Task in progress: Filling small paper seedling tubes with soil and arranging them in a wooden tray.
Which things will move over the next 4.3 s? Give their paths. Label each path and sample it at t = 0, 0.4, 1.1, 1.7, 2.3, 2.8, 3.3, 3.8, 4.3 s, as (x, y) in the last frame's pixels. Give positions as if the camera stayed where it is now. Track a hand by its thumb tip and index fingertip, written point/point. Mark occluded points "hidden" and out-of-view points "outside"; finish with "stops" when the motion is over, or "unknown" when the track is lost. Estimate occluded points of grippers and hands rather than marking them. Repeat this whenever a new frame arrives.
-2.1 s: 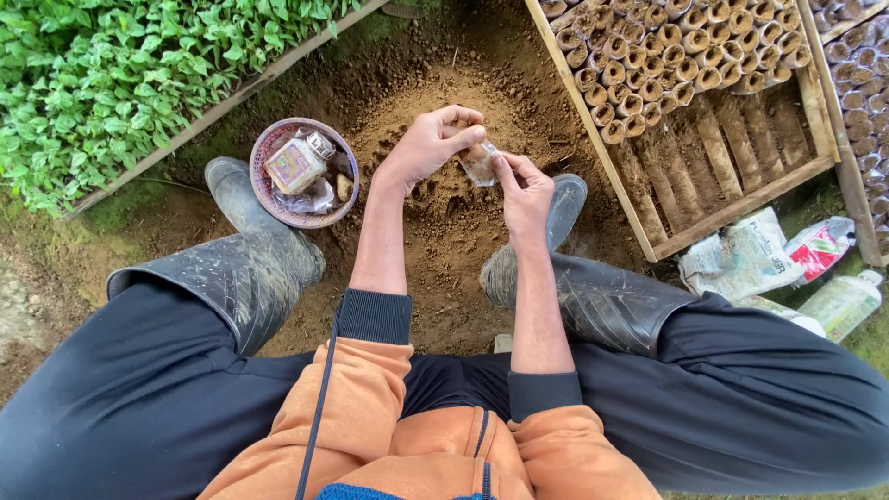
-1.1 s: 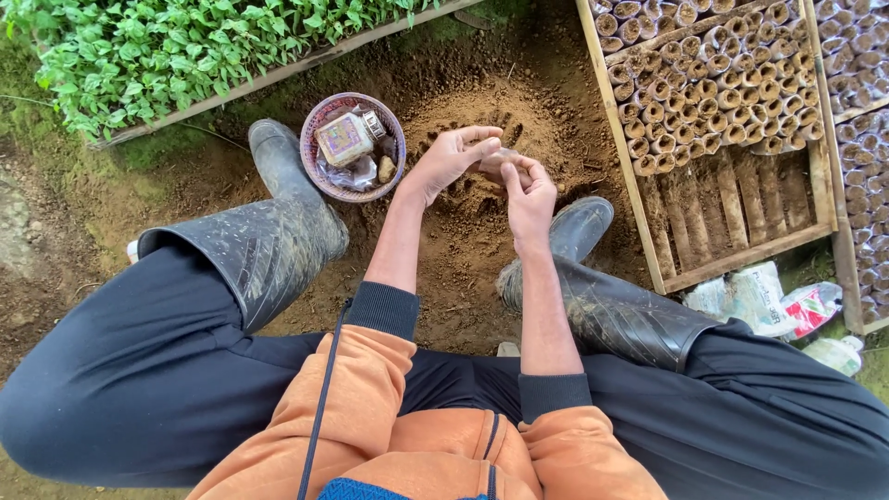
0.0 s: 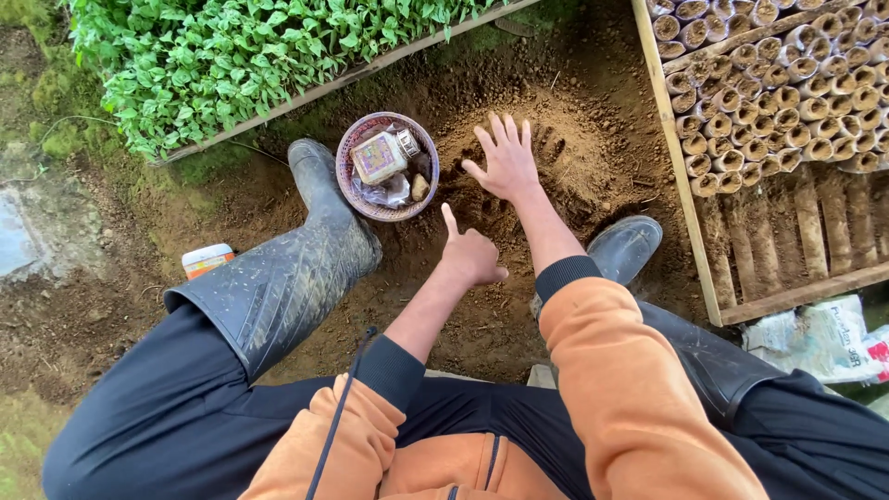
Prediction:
small translucent seedling tube: hidden hidden (487, 231) (476, 219) (476, 209) (472, 204) (479, 216) stops
left hand: (504, 272)/(482, 260) (480, 252)/(469, 240) (499, 249)/(494, 236) (488, 249)/(486, 240) (491, 246)/(482, 232) (491, 244)/(480, 234) (494, 246)/(489, 229) (490, 247)/(480, 236) (489, 249)/(482, 241)
right hand: (461, 162)/(478, 128) (478, 216)/(477, 183) (513, 236)/(496, 198) (500, 214)/(498, 198) (508, 216)/(498, 165) (504, 206)/(493, 188) (500, 230)/(473, 196) (494, 239)/(514, 204) (498, 239)/(487, 206)

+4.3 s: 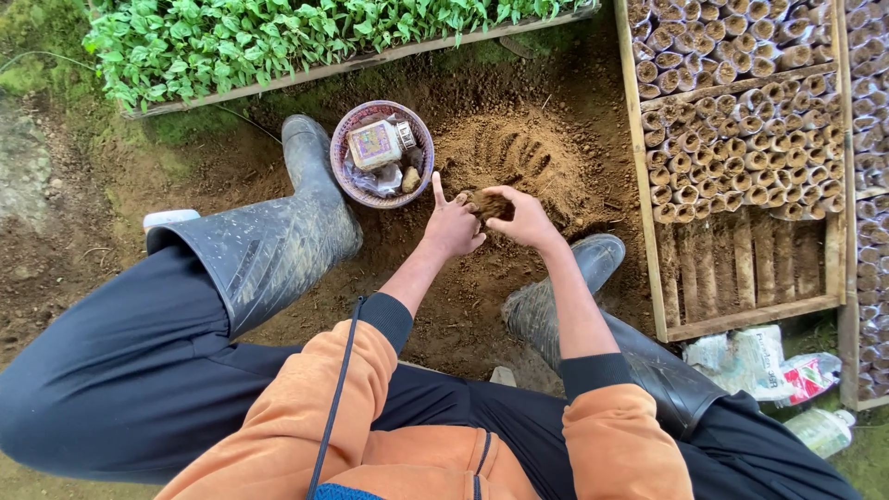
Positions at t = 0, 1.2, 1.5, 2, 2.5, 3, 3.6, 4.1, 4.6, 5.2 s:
left hand: (478, 236)/(470, 228) (484, 236)/(482, 215) (478, 238)/(470, 225) (485, 237)/(474, 224) (482, 240)/(476, 221) (467, 232)/(467, 218) (478, 232)/(480, 223) (472, 242)/(473, 238) (452, 192)/(472, 209) (459, 176)/(475, 192)
right hand: (490, 225)/(484, 192) (496, 217)/(474, 186) (496, 210)/(484, 170) (503, 211)/(497, 197) (492, 216)/(471, 186) (498, 223)/(496, 206) (496, 226)/(471, 179) (487, 223)/(471, 189) (476, 213)/(480, 191) (502, 197)/(509, 169)

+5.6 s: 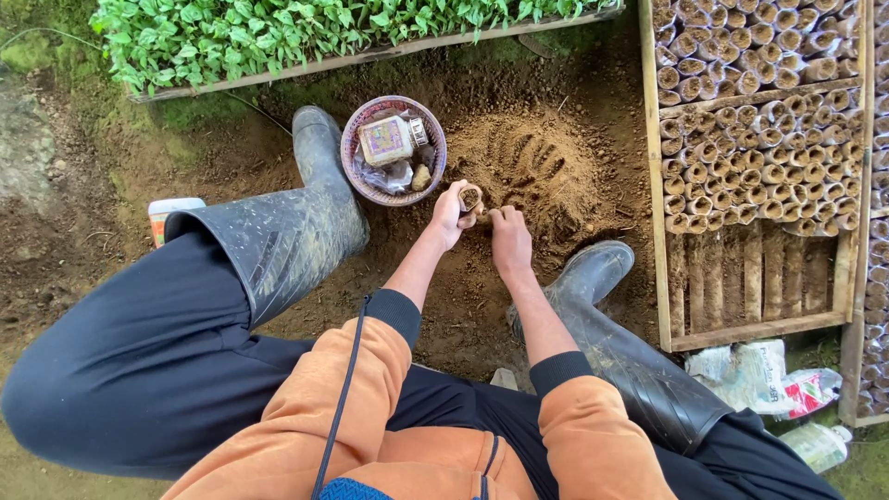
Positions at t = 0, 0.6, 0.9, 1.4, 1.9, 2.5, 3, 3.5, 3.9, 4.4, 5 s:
small translucent seedling tube: (469, 200) (491, 200) (491, 197) (491, 193) stops
left hand: (464, 179)/(479, 192) (487, 174)/(496, 191) (496, 173)/(502, 185) (491, 171)/(504, 180) (496, 172)/(500, 190) (508, 167)/(500, 192) (508, 169)/(502, 191) (509, 172)/(490, 194) (507, 169)/(499, 189) (511, 169)/(496, 189) (504, 161)/(501, 187)
right hand: (497, 223)/(492, 212) (492, 203)/(517, 173) (486, 213)/(499, 178) (478, 214)/(483, 185) (503, 201)/(501, 189) (497, 201)/(506, 196) (499, 200)/(507, 194) (496, 200)/(498, 193) (502, 200)/(502, 194) (497, 202)/(500, 197) (522, 198)/(508, 174)

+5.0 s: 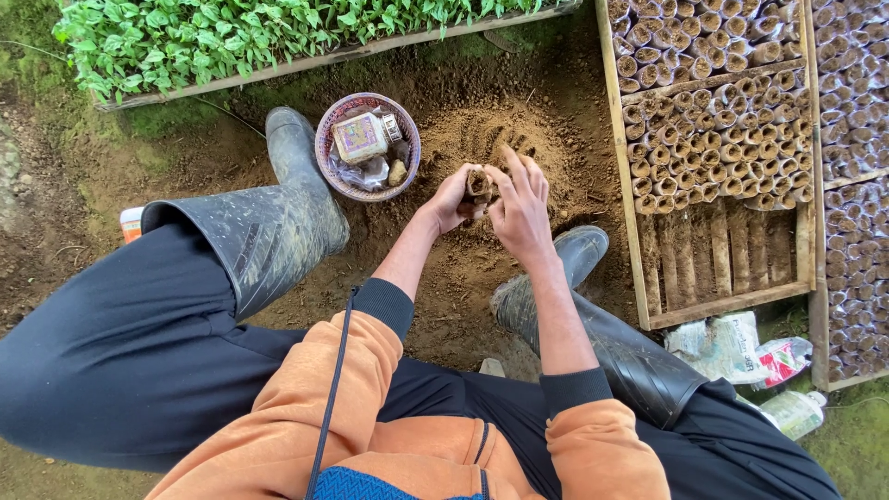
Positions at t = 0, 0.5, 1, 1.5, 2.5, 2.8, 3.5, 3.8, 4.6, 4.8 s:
left hand: (484, 157)/(482, 183) (479, 164)/(490, 177) (463, 159)/(470, 177) (468, 161)/(474, 174) (475, 168)/(487, 176) stops
right hand: (503, 193)/(488, 170) (498, 200)/(472, 174) (482, 190)/(487, 161) (489, 181)/(488, 169) (466, 204)/(468, 174) (466, 201)/(478, 168) (469, 204)/(470, 171) (467, 204)/(474, 171) (467, 209)/(470, 176) (466, 211)/(465, 180)

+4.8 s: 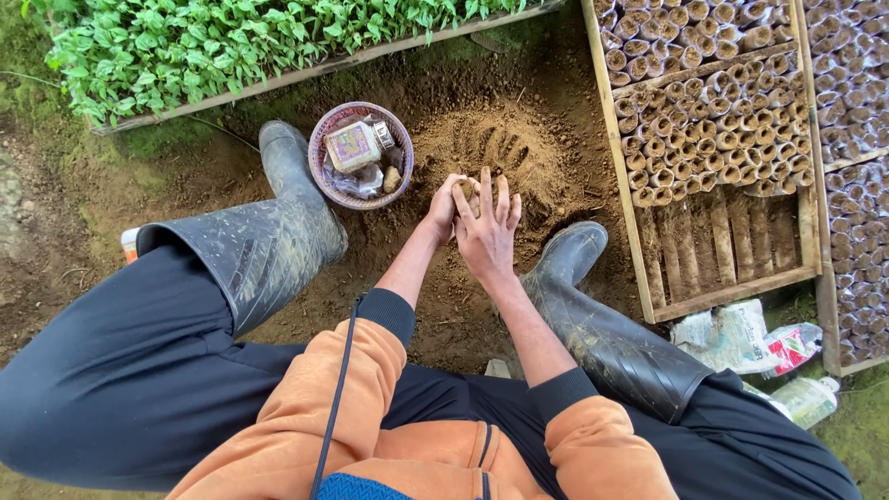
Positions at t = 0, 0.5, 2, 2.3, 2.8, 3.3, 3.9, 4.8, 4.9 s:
small translucent seedling tube: (467, 192) (464, 197) (829, 185) (777, 206) (770, 203) (771, 207) (761, 205) (746, 203) (746, 203)
left hand: (465, 172)/(477, 189) (457, 176)/(474, 186) (478, 267)/(469, 205) (470, 276)/(462, 211) (467, 278)/(454, 213) (462, 279)/(451, 214) (450, 269)/(419, 226) (428, 264)/(390, 232) (428, 264)/(389, 231)
right hand: (458, 214)/(454, 184) (456, 208)/(459, 179) (818, 192)/(822, 181) (766, 208)/(773, 203) (748, 206)/(781, 201) (754, 215)/(777, 210) (652, 248)/(645, 222) (429, 216)/(424, 206) (407, 207)/(403, 195)

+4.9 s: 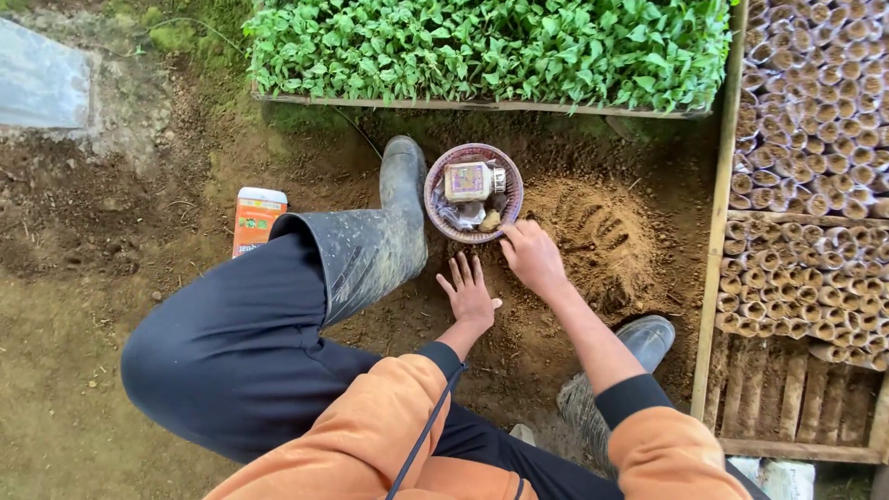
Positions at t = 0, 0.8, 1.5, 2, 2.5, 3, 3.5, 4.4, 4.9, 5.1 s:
small translucent seedling tube: hidden (500, 203) (612, 275) (638, 270) (632, 274) (646, 271) (642, 264) (603, 256) (596, 200) (582, 195)
left hand: (499, 300)/(475, 259) (497, 301)/(479, 256) (608, 275)/(608, 264) (633, 270)/(624, 261) (650, 247)/(653, 242) (640, 273)/(662, 223) (634, 269)/(653, 209) (618, 251)/(605, 203) (593, 198)/(596, 167) (579, 200)/(586, 171)
right hand: (504, 245)/(503, 232) (504, 209)/(501, 206) (615, 277)/(612, 272) (642, 275)/(641, 275) (654, 271)/(642, 274) (641, 270)/(657, 262) (647, 269)/(643, 270) (575, 287)/(639, 243) (496, 259)/(502, 234) (497, 255)/(500, 232)

